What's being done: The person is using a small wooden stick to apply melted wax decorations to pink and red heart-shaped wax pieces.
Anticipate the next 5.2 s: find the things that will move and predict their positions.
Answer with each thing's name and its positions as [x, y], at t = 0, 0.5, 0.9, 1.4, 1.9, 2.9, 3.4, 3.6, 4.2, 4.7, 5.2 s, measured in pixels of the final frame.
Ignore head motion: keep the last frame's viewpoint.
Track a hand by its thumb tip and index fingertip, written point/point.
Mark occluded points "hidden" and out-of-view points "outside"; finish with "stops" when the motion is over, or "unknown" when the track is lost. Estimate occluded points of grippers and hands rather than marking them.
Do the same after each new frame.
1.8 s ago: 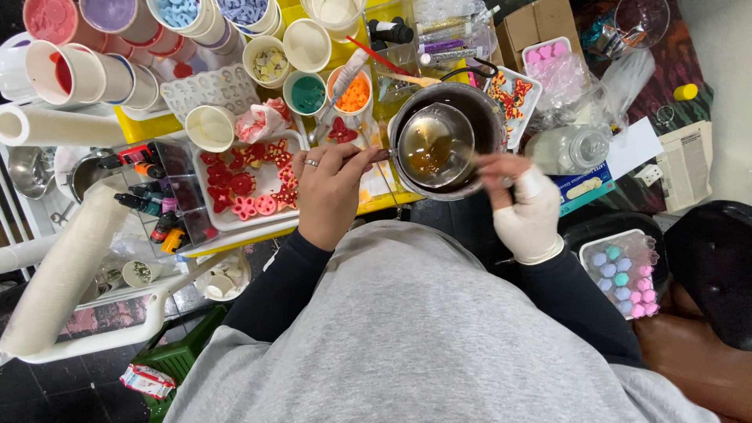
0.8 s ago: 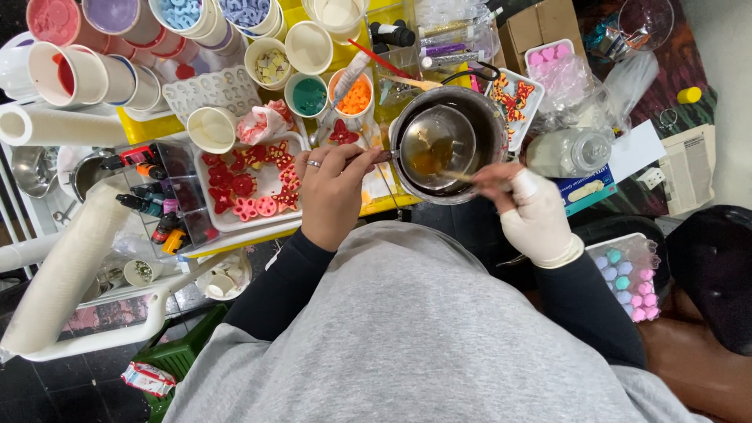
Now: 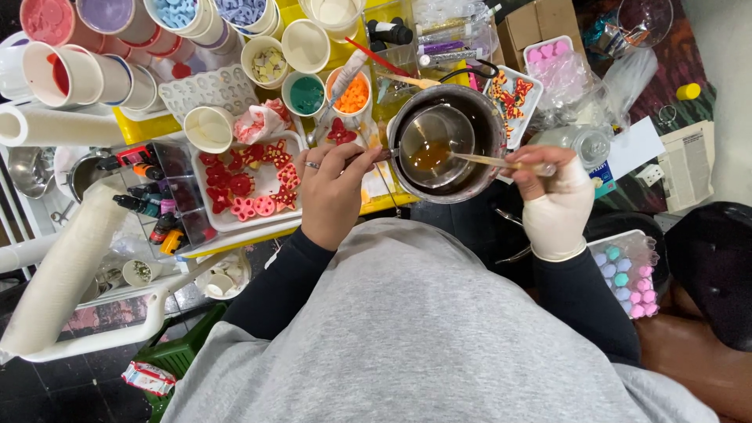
long wooden stick: [499, 162] [467, 179] [482, 167] [481, 174] [478, 185] [482, 160] [478, 155] [462, 176] [462, 179] [500, 162] [490, 154]
left hand: [361, 165]/[376, 149] [362, 166]/[375, 150] [363, 166]/[377, 150] [366, 167]/[379, 150] [367, 167]/[383, 149] [362, 159]/[373, 137] [376, 162]/[380, 145] stops
right hand: [515, 169]/[527, 159] [471, 192]/[473, 178] [489, 175]/[493, 165] [493, 186]/[494, 177] [487, 197]/[489, 188] [497, 164]/[496, 156] [492, 164]/[492, 157] [470, 183]/[466, 176] [467, 186]/[466, 174] [533, 165]/[541, 145] [511, 170]/[521, 157]

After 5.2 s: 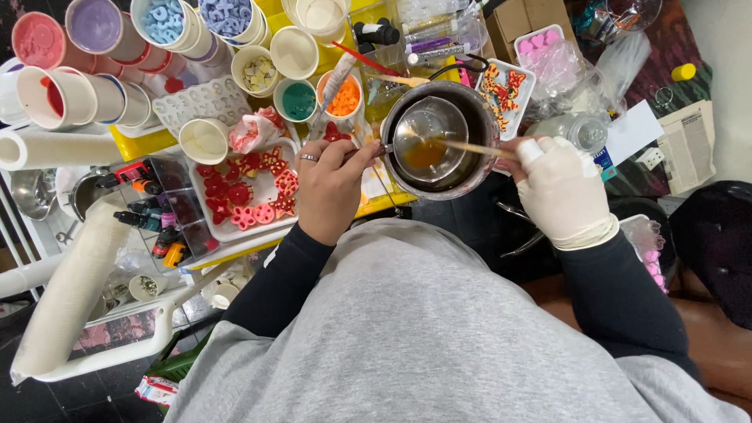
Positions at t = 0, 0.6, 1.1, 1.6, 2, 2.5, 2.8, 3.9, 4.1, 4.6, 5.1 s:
long wooden stick: [482, 149] [476, 148] [470, 147] [472, 150] [472, 146] [478, 148] [476, 148] [487, 138] [483, 141] [493, 134] [498, 128]
left hand: [368, 161]/[375, 145] [364, 161]/[378, 146] [363, 162]/[378, 145] [364, 160]/[376, 145] [361, 161]/[374, 144] [359, 160]/[374, 145] [359, 161]/[374, 144] [361, 158]/[351, 136] [360, 158]/[346, 131] [359, 159]/[341, 129] [320, 182]/[297, 162]
right hand: [504, 165]/[512, 151] [515, 149]/[510, 142] [506, 148]/[498, 133] [515, 149]/[507, 136] [524, 152]/[511, 132] [512, 148]/[519, 135] [511, 153]/[514, 133] [513, 144]/[521, 128] [519, 133]/[519, 126] [541, 123]/[537, 119] [546, 118]/[539, 111]

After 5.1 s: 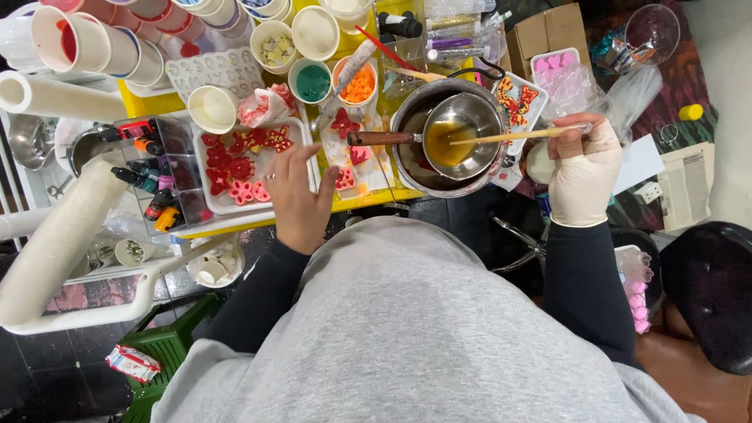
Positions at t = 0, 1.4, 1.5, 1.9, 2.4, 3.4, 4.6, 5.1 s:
long wooden stick: [519, 135] [499, 137] [498, 138] [499, 139] [519, 134] [567, 147] [537, 166] [536, 167]
square pink wax piece with red hearts: [343, 179] [341, 177] [341, 178] [339, 183] [379, 184] [435, 172] [441, 184] [441, 185]
left hand: [336, 168]/[316, 146] [348, 192]/[332, 167] [350, 193]/[333, 171] [346, 197]/[331, 174] [385, 201]/[371, 165] [439, 190]/[434, 155] [438, 200]/[444, 162] [438, 200]/[444, 164]
right hand: [570, 130]/[562, 123] [528, 125]/[529, 128] [525, 125]/[528, 128] [531, 128]/[532, 127] [564, 124]/[555, 122] [661, 149]/[627, 152] [601, 170]/[579, 161] [596, 171]/[577, 162]

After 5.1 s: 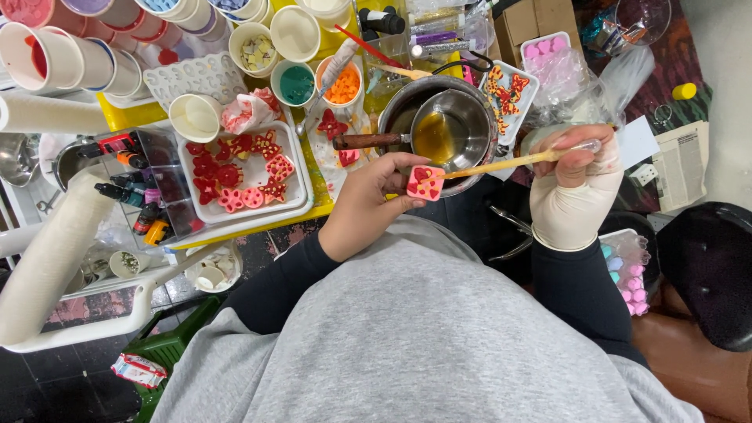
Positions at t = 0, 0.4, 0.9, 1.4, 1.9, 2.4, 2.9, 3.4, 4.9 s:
long wooden stick: [519, 161] [518, 160] [516, 158] [513, 158] [528, 146] [540, 125] [534, 124] [539, 130] [553, 140]
square pink wax piece with red hearts: [425, 182] [424, 183] [423, 182] [422, 183] [419, 179] [316, 202] [246, 174] [254, 173] [256, 173]
pink and red wax heart: [348, 156] [348, 156] [348, 156] [348, 156] [348, 156] [348, 156] [348, 156] [348, 156] [376, 189]
left hand: [424, 198]/[427, 161] [422, 201]/[425, 162] [421, 198]/[425, 162] [420, 198]/[423, 163] [419, 199]/[421, 160] [324, 216]/[305, 182] [257, 188]/[226, 163] [263, 186]/[244, 167] [379, 208]/[363, 169]
right hand: [579, 163]/[561, 153] [578, 161]/[559, 151] [576, 157]/[557, 150] [574, 159]/[555, 151] [613, 138]/[586, 142] [603, 121]/[592, 128] [609, 117]/[583, 124] [616, 125]/[588, 125] [641, 139]/[606, 141]

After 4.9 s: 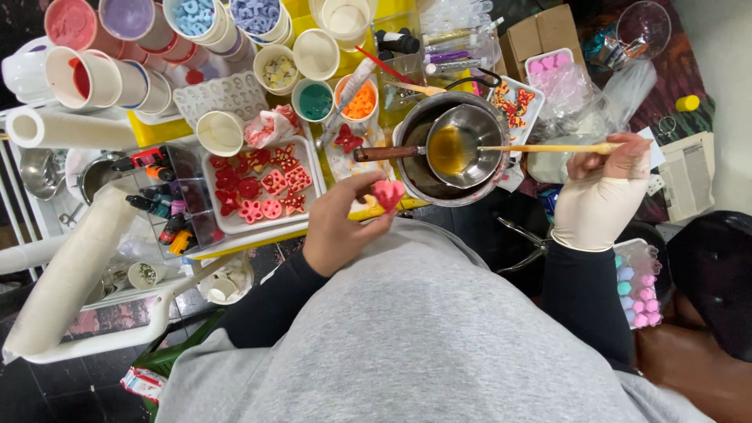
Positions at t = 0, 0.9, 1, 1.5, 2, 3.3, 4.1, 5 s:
long wooden stick: [558, 148] [538, 185] [536, 184] [532, 185] [531, 186] [535, 189] [534, 187] [522, 193]
pink and red wax heart: [389, 194] [435, 184] [433, 183] [432, 183] [432, 183] [429, 182] [430, 182] [437, 180]
left hand: [391, 212]/[376, 176] [443, 206]/[430, 167] [441, 205]/[429, 167] [440, 205]/[426, 165] [442, 204]/[427, 166] [439, 201]/[426, 163] [439, 202]/[426, 164] [439, 200]/[431, 160]
right hand: [643, 147]/[610, 149] [606, 206]/[594, 188] [596, 209]/[589, 189] [587, 210]/[581, 189] [586, 211]/[582, 191] [592, 217]/[587, 197] [589, 215]/[591, 191] [581, 221]/[578, 196]

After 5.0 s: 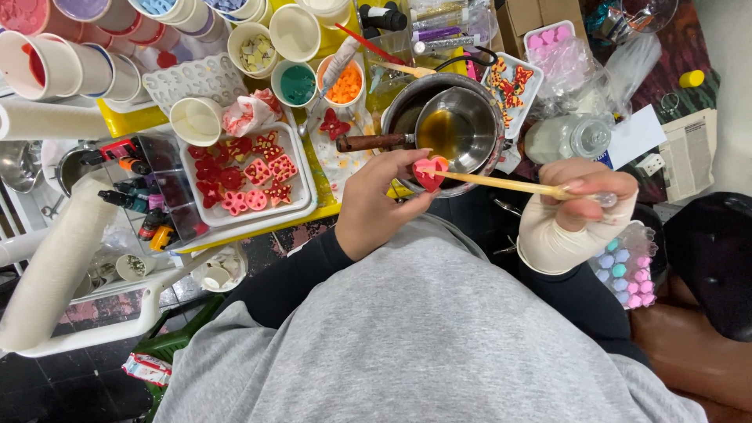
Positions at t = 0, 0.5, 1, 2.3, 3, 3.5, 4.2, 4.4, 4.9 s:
right hand: [582, 215]/[579, 188] [568, 225]/[564, 196] [567, 222]/[559, 194] [591, 235]/[586, 201] [570, 215]/[570, 188] [560, 222]/[563, 192] [558, 222]/[560, 192] [562, 222]/[566, 194] [560, 223]/[565, 195]

